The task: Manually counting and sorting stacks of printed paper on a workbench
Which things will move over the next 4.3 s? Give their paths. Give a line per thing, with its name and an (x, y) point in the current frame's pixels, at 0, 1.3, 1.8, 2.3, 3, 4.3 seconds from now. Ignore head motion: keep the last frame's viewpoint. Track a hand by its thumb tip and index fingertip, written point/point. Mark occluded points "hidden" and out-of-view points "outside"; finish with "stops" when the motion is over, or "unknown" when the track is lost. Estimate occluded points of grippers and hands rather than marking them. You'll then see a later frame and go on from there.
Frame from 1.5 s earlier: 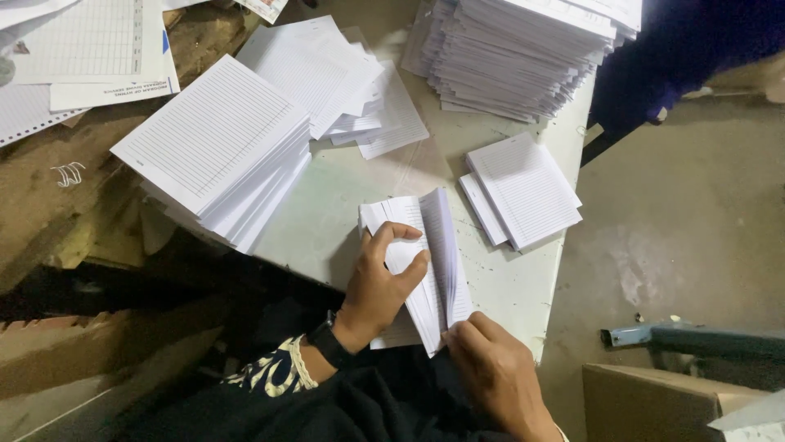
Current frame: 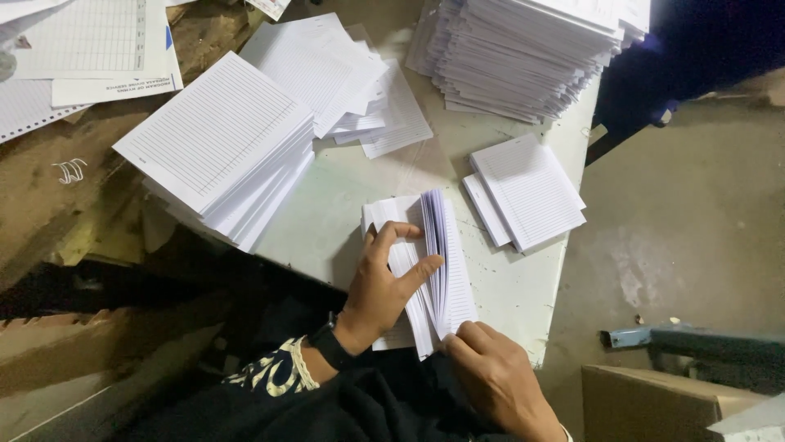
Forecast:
left hand: (437, 260)/(417, 236) (439, 261)/(418, 231) (436, 259)/(418, 232) (421, 262)/(406, 222) (443, 266)/(419, 247) (424, 258)/(422, 240)

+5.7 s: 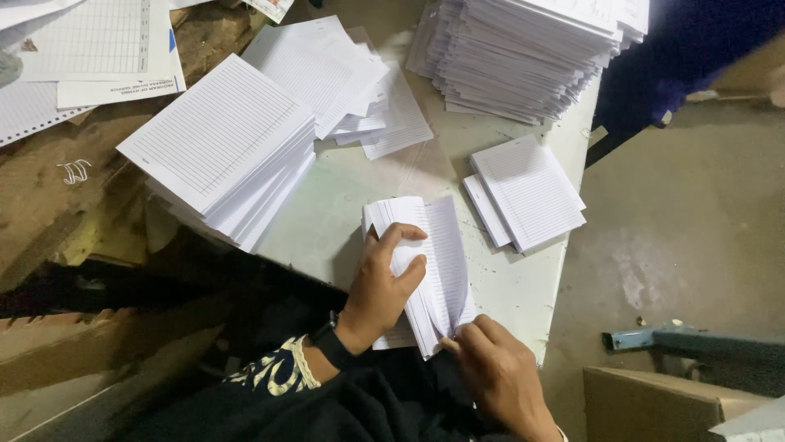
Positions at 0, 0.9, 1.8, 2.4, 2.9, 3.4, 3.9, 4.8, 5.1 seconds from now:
left hand: (420, 259)/(422, 240) (420, 259)/(422, 246) (429, 262)/(428, 252) (439, 269)/(422, 253) (440, 271)/(422, 254) (441, 275)/(422, 254) (439, 272)/(420, 255) (410, 263)/(398, 244) (426, 260)/(422, 255)
right hand: (446, 343)/(466, 352) (463, 324)/(481, 341) (450, 335)/(465, 347) (451, 342)/(457, 350) (448, 339)/(461, 352) (452, 342)/(453, 352) (452, 341)/(453, 353) (456, 332)/(475, 346) (448, 344)/(454, 348)

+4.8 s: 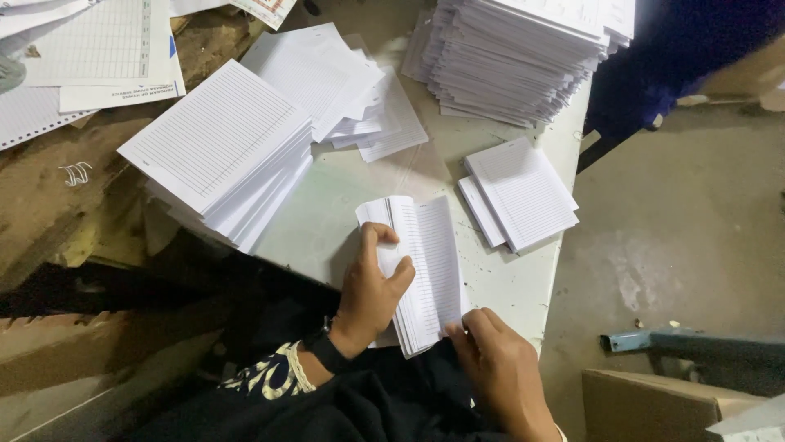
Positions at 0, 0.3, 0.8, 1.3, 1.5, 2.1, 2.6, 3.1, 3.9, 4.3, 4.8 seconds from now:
left hand: (405, 262)/(393, 243) (420, 258)/(417, 253) (434, 268)/(415, 252) (431, 265)/(413, 250) (431, 265)/(413, 252) (425, 262)/(412, 257) (404, 265)/(391, 248) (433, 267)/(414, 254) (415, 265)/(398, 243) (415, 262)/(417, 247) (430, 265)/(413, 248)
right hand: (451, 329)/(470, 343) (443, 341)/(450, 345) (446, 339)/(450, 344) (448, 338)/(449, 348) (445, 341)/(449, 346) (448, 338)/(448, 346) (450, 328)/(476, 343) (445, 342)/(447, 342) (445, 338)/(455, 346) (441, 341)/(452, 344) (438, 340)/(450, 348)

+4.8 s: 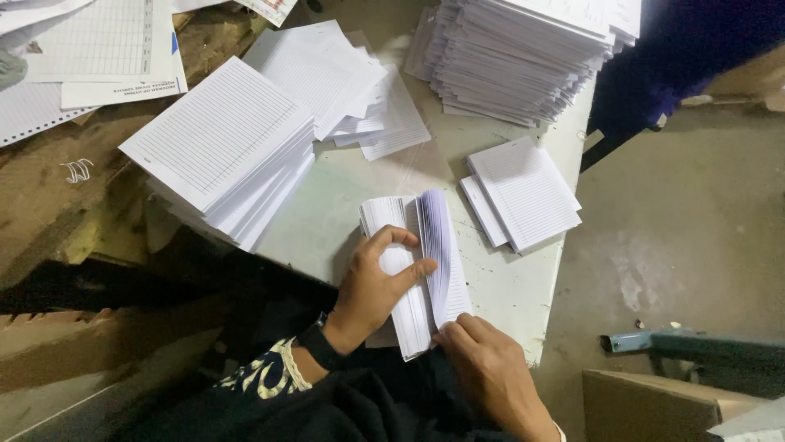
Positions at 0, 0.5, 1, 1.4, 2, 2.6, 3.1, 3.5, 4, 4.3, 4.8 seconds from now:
left hand: (433, 264)/(415, 246) (421, 259)/(405, 240) (422, 257)/(419, 240) (433, 263)/(415, 240) (429, 261)/(413, 242) (420, 260)/(413, 244) (420, 259)/(418, 247) (438, 265)/(419, 257) (434, 264)/(418, 256) (429, 257)/(418, 256) (419, 255)/(413, 257)
right hand: (440, 339)/(452, 347) (444, 339)/(450, 346) (442, 336)/(456, 347) (442, 338)/(449, 348) (445, 339)/(445, 346) (448, 327)/(469, 337) (453, 326)/(472, 337) (440, 338)/(454, 346) (441, 337)/(455, 345) (442, 337)/(456, 346) (444, 307)/(442, 272)

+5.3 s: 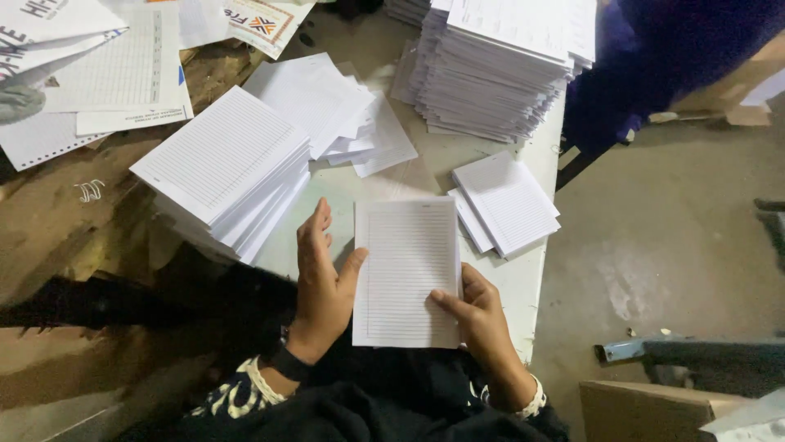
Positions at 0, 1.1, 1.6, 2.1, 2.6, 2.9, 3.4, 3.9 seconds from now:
bundle of lined paper sheets: (407, 273) (433, 262) (516, 209) (515, 198) stops
left hand: (361, 249)/(322, 204) (395, 282)/(388, 245) (422, 273)/(409, 250) (391, 274)/(380, 250) (391, 277)/(379, 253) (400, 281)/(392, 259) (436, 277)/(437, 266) (435, 274)/(436, 268)
right hand: (433, 292)/(435, 272) (436, 285)/(442, 277) (522, 229)/(537, 215) (516, 209)/(526, 206) (516, 210)/(520, 214) (523, 250)/(532, 244) (468, 328)/(472, 333) (462, 336)/(477, 336)

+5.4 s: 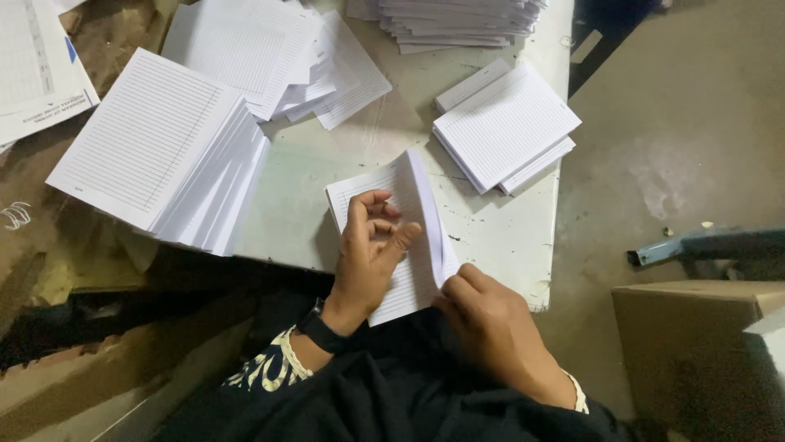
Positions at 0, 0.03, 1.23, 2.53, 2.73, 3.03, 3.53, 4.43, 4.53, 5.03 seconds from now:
left hand: (415, 230)/(390, 200) (419, 233)/(388, 198) (417, 249)/(372, 191) (421, 248)/(372, 194) (418, 250)/(374, 193) (417, 251)/(375, 192) (414, 244)/(374, 193) (405, 239)/(399, 225) (414, 241)/(407, 214) (463, 235)/(421, 221)

